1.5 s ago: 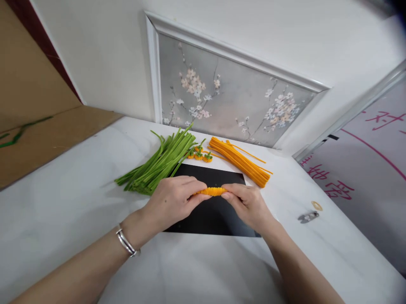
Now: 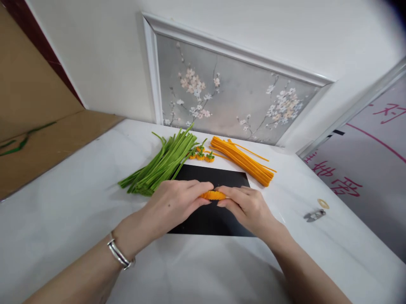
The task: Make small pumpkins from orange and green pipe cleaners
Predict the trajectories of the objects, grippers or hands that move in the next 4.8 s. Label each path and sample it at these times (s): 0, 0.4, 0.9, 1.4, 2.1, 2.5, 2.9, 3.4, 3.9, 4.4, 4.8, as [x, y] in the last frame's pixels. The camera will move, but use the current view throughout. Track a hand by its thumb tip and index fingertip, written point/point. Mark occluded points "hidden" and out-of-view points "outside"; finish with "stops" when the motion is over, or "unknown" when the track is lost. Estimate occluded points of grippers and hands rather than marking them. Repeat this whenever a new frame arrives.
coiled orange pipe cleaner: [213, 195] [213, 193] [214, 197] [213, 198] [211, 196] [208, 193] [198, 181] [205, 187] [210, 200] [211, 202] [206, 186]
thin wooden stick: [222, 196] [225, 192] [221, 197] [218, 198] [217, 196] [225, 191] [241, 177] [229, 178] stops
left hand: [207, 197]/[212, 190] [208, 196]/[211, 191] [212, 201]/[211, 196] [211, 198]/[209, 200] [212, 197]/[210, 201] [210, 194]/[209, 195] [205, 182]/[208, 180] [211, 190]/[214, 184] [211, 202]/[219, 203] [211, 204]/[217, 206] [209, 189]/[215, 185]
right hand: [222, 200]/[218, 190] [228, 192]/[225, 197] [222, 196]/[223, 208] [220, 197]/[224, 208] [218, 194]/[218, 203] [238, 190]/[238, 199] [254, 181]/[254, 191] [243, 183]/[239, 180] [177, 178]/[170, 178] [175, 174]/[174, 178] [229, 158]/[216, 154]

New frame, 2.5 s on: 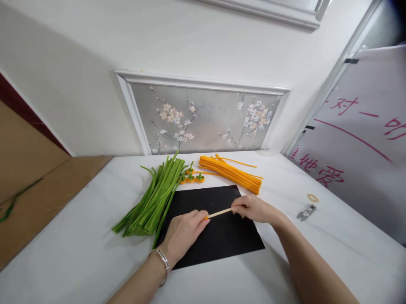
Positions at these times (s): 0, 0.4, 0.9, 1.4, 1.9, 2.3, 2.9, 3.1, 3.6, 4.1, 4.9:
coiled orange pipe cleaner: [206, 218] [194, 210] [201, 213] [209, 226] [210, 227] [202, 212] [195, 208] [196, 210] [195, 210] [198, 213] [204, 221]
thin wooden stick: [221, 213] [235, 194] [224, 196] stops
green pipe cleaner: hidden hidden hidden hidden hidden [202, 183] [227, 200] [227, 200] [225, 202] [229, 203] [236, 213]
left hand: [208, 220]/[208, 220] [200, 209]/[203, 205] [207, 216]/[210, 208] [210, 228]/[217, 226] [210, 230]/[216, 231] [205, 215]/[211, 209] [204, 210]/[204, 200] [205, 211]/[206, 201] [204, 211]/[206, 201] [206, 214]/[207, 205] [212, 223]/[215, 211]
right hand: [234, 209]/[235, 217] [247, 194]/[250, 204] [238, 198]/[234, 195] [173, 212]/[167, 214] [170, 208]/[170, 212] [215, 184]/[203, 183] [237, 201]/[229, 199] [237, 202]/[228, 198] [237, 204]/[227, 200] [239, 203]/[228, 202] [225, 214]/[218, 215]

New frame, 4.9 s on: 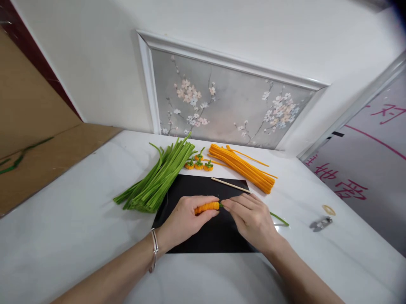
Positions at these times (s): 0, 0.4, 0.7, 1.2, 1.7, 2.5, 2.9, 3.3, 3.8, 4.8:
coiled orange pipe cleaner: [207, 207] [210, 196] [211, 199] [208, 196] [211, 203] [216, 197] [218, 199] [218, 201] [216, 203] [213, 210]
green pipe cleaner: [244, 205] [235, 198] [233, 199] [234, 199] [232, 204] [236, 200] [235, 201] [235, 202] [233, 203] hidden
left hand: [216, 211]/[220, 199] [209, 201]/[211, 193] [211, 203]/[215, 198] [209, 201]/[211, 194] [211, 206]/[215, 201] [209, 199]/[210, 195] [210, 201]/[211, 197] [210, 203]/[212, 200] [209, 209]/[218, 199] [213, 213]/[213, 221]
right hand: [232, 204]/[223, 204] [239, 198]/[231, 196] [236, 201]/[230, 200] [239, 201]/[234, 199] [232, 204]/[227, 205] [239, 200]/[234, 202] [235, 202]/[231, 205] [235, 203]/[231, 207] [234, 202]/[228, 203] [225, 211]/[216, 210]

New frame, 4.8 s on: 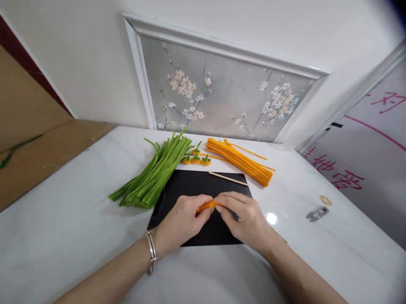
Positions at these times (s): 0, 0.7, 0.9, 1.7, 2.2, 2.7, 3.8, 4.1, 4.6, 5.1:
coiled orange pipe cleaner: [209, 205] [209, 206] [211, 196] [206, 184] [206, 183] [197, 178] [209, 184] [204, 177] [208, 177] [216, 179]
green pipe cleaner: hidden [268, 215] [232, 195] [238, 197] [236, 181] [230, 177] [238, 177] [235, 177] [239, 178] [245, 184]
left hand: [210, 208]/[210, 215] [218, 209]/[217, 218] [213, 201]/[213, 197] [202, 187]/[206, 190] [203, 192]/[209, 183] [195, 186]/[199, 181] [213, 205]/[218, 200] [206, 195]/[211, 192] [205, 194]/[210, 191] [210, 196]/[214, 194]
right hand: [221, 205]/[211, 204] [223, 204]/[214, 207] [230, 201]/[221, 184] [241, 197]/[230, 199] [229, 206]/[216, 201] [240, 201]/[221, 201] [221, 209]/[218, 213] [222, 207]/[221, 212] [222, 208]/[216, 210] [220, 213]/[215, 217]

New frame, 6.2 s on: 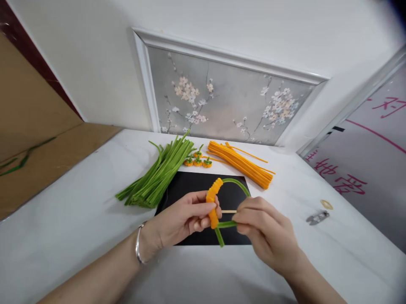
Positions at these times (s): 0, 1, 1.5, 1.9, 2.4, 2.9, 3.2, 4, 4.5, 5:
coiled orange pipe cleaner: [211, 198] [203, 189] [205, 194] [204, 194] [209, 197] stops
green pipe cleaner: [243, 187] [235, 185] [234, 182] [232, 182] [236, 184] [234, 186] [237, 187] [238, 188] [235, 184] [238, 187]
left hand: [218, 206]/[220, 206] [209, 194]/[211, 196] [214, 203]/[216, 204] [215, 202]/[215, 204] [206, 190]/[216, 205] [207, 196]/[215, 199] [204, 192]/[213, 196] [210, 198]/[210, 194] [208, 195]/[207, 190] [210, 197]/[210, 193]
right hand: [243, 222]/[233, 225] [229, 216]/[221, 219] [220, 221]/[219, 210] [226, 217]/[224, 223] [224, 219]/[222, 220] [227, 222]/[221, 222] [228, 218]/[222, 216] [230, 221]/[217, 222] [229, 217]/[219, 214] [229, 218]/[221, 216]

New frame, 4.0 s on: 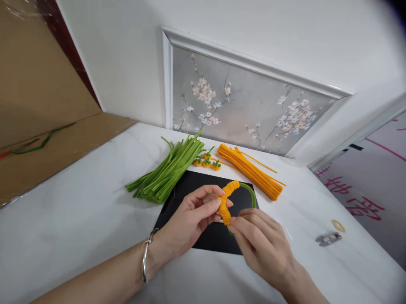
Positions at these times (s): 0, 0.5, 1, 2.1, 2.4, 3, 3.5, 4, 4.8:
coiled orange pipe cleaner: [223, 198] [221, 197] [223, 198] [220, 196] [225, 202] [223, 209] [226, 214] [225, 222] [218, 217]
green pipe cleaner: [252, 193] [250, 189] [252, 192] [240, 201] [244, 204] [226, 237] [227, 243] [232, 204] [229, 212]
left hand: [222, 200]/[222, 196] [220, 197]/[219, 191] [223, 199]/[222, 194] [219, 196]/[218, 189] [223, 200]/[222, 195] [226, 202]/[229, 204] [234, 209]/[236, 215] [233, 215]/[234, 221] [228, 216]/[225, 209]
right hand: [240, 227]/[228, 226] [239, 223]/[231, 217] [239, 224]/[232, 221] [226, 226]/[223, 231] [223, 225]/[221, 231] [237, 207]/[229, 209] [237, 205]/[230, 209] [254, 196]/[249, 199] [237, 210]/[228, 200]

